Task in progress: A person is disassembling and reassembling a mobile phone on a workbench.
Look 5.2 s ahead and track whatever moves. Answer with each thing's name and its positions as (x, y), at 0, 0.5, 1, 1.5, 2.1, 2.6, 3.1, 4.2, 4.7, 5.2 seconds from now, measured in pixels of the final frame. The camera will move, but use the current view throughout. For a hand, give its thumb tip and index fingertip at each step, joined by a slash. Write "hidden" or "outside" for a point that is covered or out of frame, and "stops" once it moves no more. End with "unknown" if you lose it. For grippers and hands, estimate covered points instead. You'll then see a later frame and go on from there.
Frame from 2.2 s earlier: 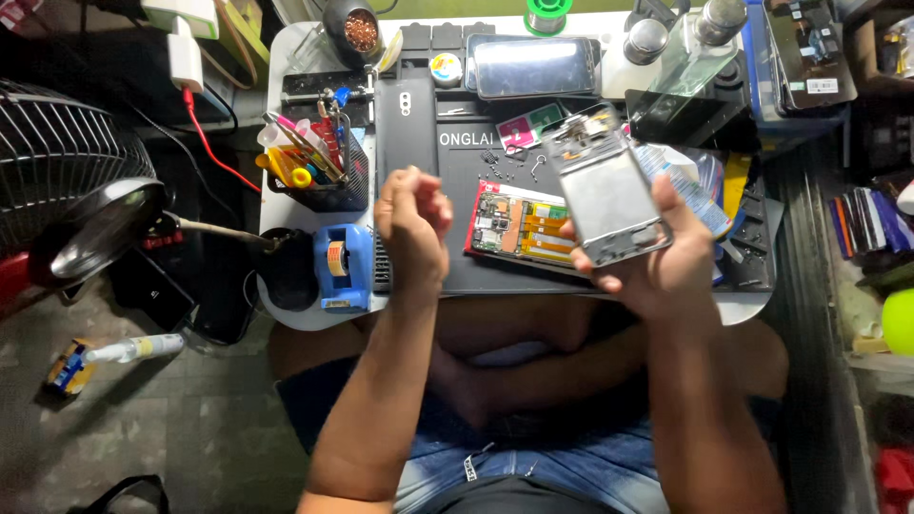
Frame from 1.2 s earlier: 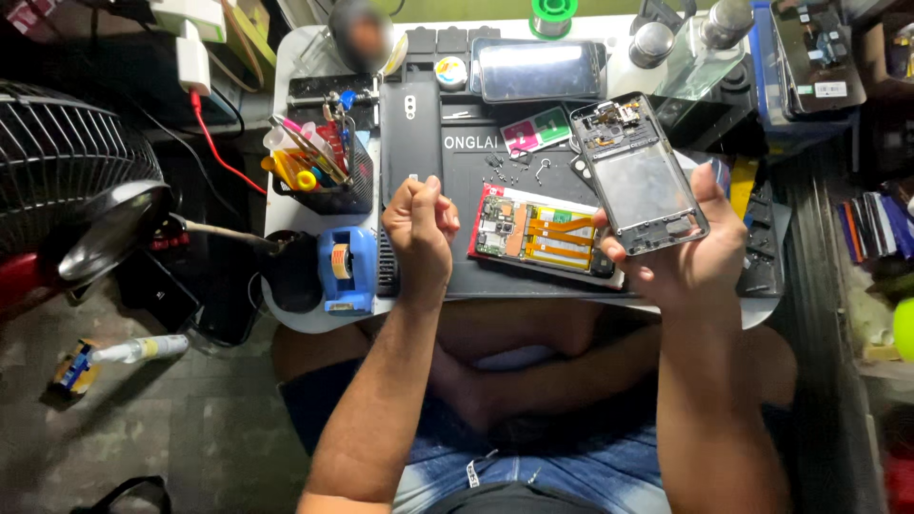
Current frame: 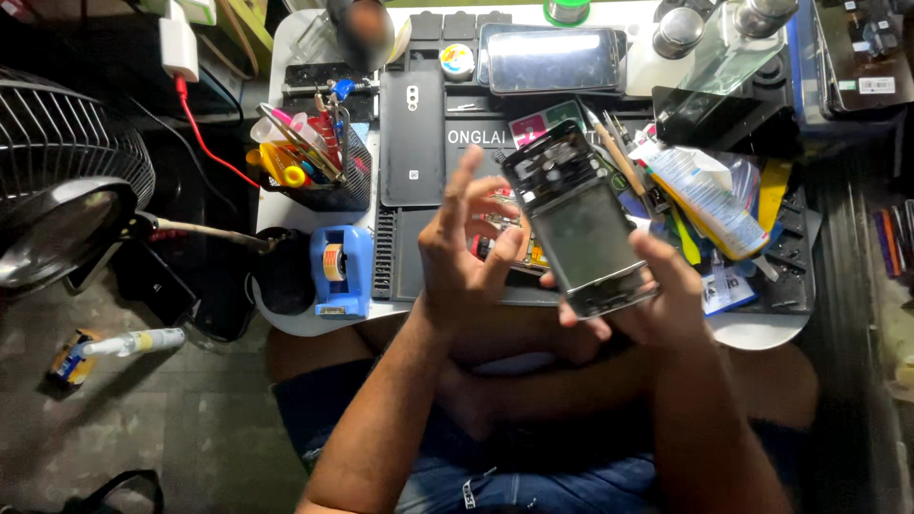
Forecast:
black phone mid-frame housing: (578, 218) (549, 230) (550, 230) (548, 228) (548, 228) (559, 234) (571, 232) (573, 231) (572, 226) (521, 221)
left hand: (518, 234)/(493, 165) (541, 256)/(553, 206) (540, 249)/(554, 203) (536, 245)/(545, 191) (529, 238)/(534, 181) (521, 232)/(510, 160) (501, 228)/(488, 152) (517, 218)/(486, 149) (514, 217)/(485, 154) (539, 255)/(534, 193)
right hand: (644, 228)/(565, 246) (557, 276)/(535, 252) (560, 272)/(544, 237) (557, 274)/(549, 232) (559, 273)/(547, 234) (607, 255)/(549, 256) (642, 209)/(564, 250) (628, 223)/(586, 259) (616, 228)/(593, 254) (536, 263)/(532, 281)

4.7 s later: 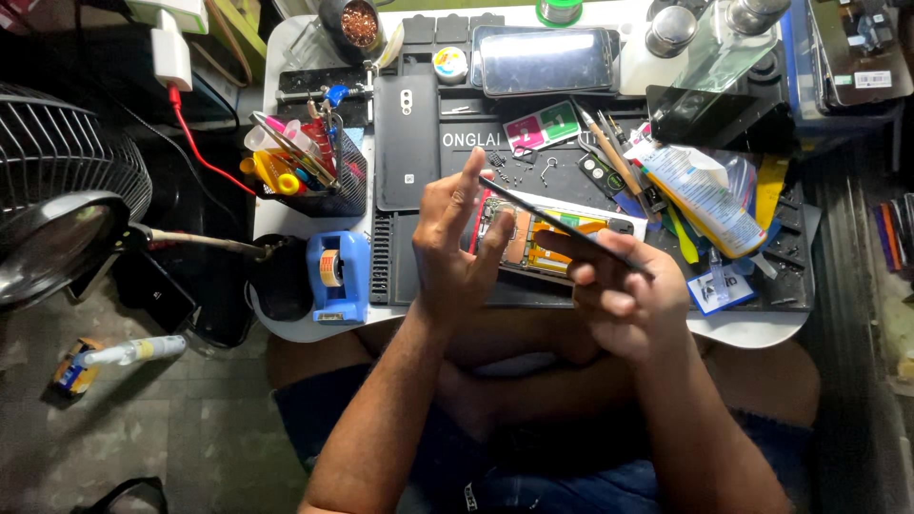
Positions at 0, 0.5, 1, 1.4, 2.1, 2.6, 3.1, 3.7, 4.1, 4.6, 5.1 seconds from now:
black phone mid-frame housing: (566, 228) (514, 224) (498, 217) (471, 214) (452, 212) (471, 220) (477, 227) (487, 230) stops
left hand: (507, 220)/(477, 158) (533, 258)/(527, 196) (509, 248)/(502, 184) (437, 206)/(515, 200) (427, 204)/(428, 138) (454, 222)/(444, 142) (458, 239)/(448, 142) (476, 239)/(464, 147) (480, 247)/(473, 144) (469, 238)/(470, 142) (473, 243)/(468, 150)
right hand: (611, 229)/(587, 256) (531, 266)/(527, 284) (593, 281)/(590, 273) (614, 206)/(608, 192) (582, 191)/(582, 173) (606, 183)/(610, 173) (585, 191)/(582, 177) (515, 206)/(527, 180) (497, 210)/(514, 180) (521, 196)/(522, 171) (523, 208)/(536, 172)

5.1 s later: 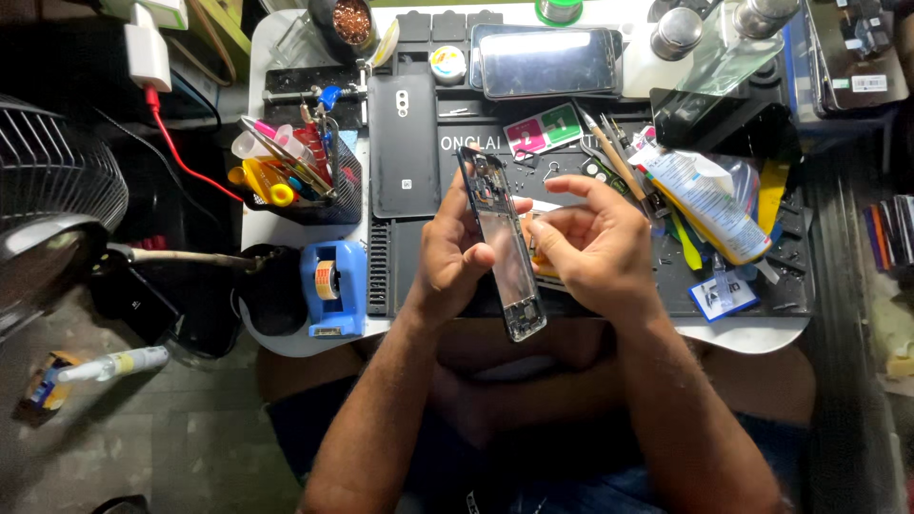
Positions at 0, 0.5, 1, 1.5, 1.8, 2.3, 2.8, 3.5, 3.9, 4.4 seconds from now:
left hand: (486, 261)/(475, 158) (499, 268)/(481, 159) (506, 272)/(483, 159) (507, 271)/(484, 157) (512, 270)/(484, 160) (510, 263)/(483, 158) (509, 262)/(480, 160) (521, 270)/(483, 165) (521, 273)/(485, 165) (512, 262)/(484, 161)
right hand: (534, 220)/(547, 182) (521, 232)/(532, 189) (511, 228)/(525, 192) (514, 233)/(526, 192) (513, 229)/(527, 193) (518, 227)/(523, 194) (511, 232)/(522, 196) stops

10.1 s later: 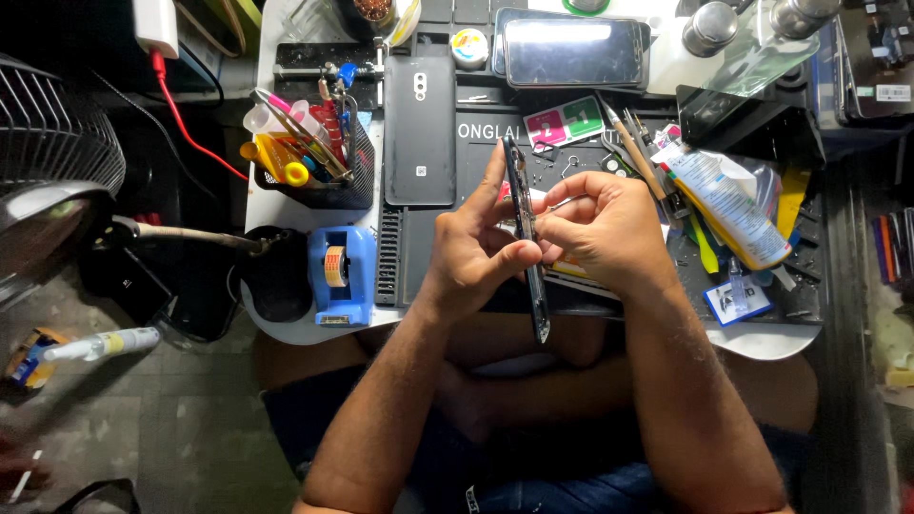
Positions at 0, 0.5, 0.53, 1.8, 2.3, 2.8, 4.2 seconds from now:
black phone mid-frame housing: (527, 240) (526, 239) (526, 239) (523, 240) (516, 237) (505, 233) (528, 232)
opened phone body with orange flex cables: (566, 266) (566, 266) (566, 266) (566, 266) (581, 247) (586, 237) (571, 204)
left hand: (536, 257)/(503, 151) (535, 259)/(502, 151) (535, 259)/(502, 151) (537, 257)/(501, 150) (518, 243)/(486, 144) (477, 227)/(478, 143) (530, 232)/(485, 148)
right hand: (536, 225)/(545, 206) (536, 223)/(544, 204) (535, 224)/(544, 204) (535, 223)/(543, 204) (585, 286)/(589, 215) (587, 296)/(608, 216) (589, 223)/(590, 175)

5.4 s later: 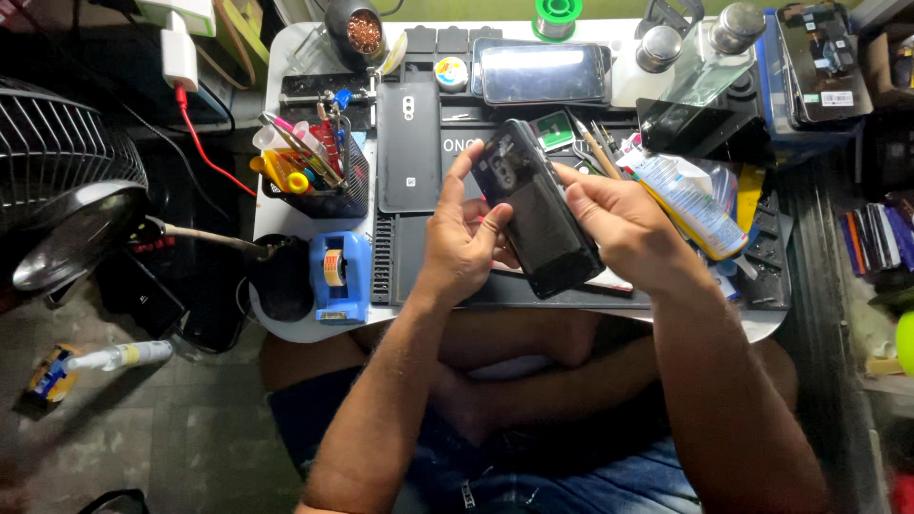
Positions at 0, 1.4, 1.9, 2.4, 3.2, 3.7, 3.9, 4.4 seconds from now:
black phone mid-frame housing: (536, 210) (554, 254) (541, 249) (536, 252) stops
opened phone body with orange flex cables: (541, 208) (554, 254) (543, 251) (537, 255) stops
left hand: (507, 205)/(474, 144) (508, 196)/(521, 209) (523, 206)/(510, 183) (531, 229)/(497, 177) (499, 203)/(484, 174) (492, 210)/(495, 184) (494, 212)/(488, 173) (505, 213)/(495, 177)
right hand: (552, 187)/(519, 162) (558, 165)/(554, 194) (561, 157)/(558, 194) (536, 193)/(536, 181) (535, 227)/(538, 229) (536, 190)/(533, 207) (534, 194)/(531, 207) (527, 233)/(545, 199)

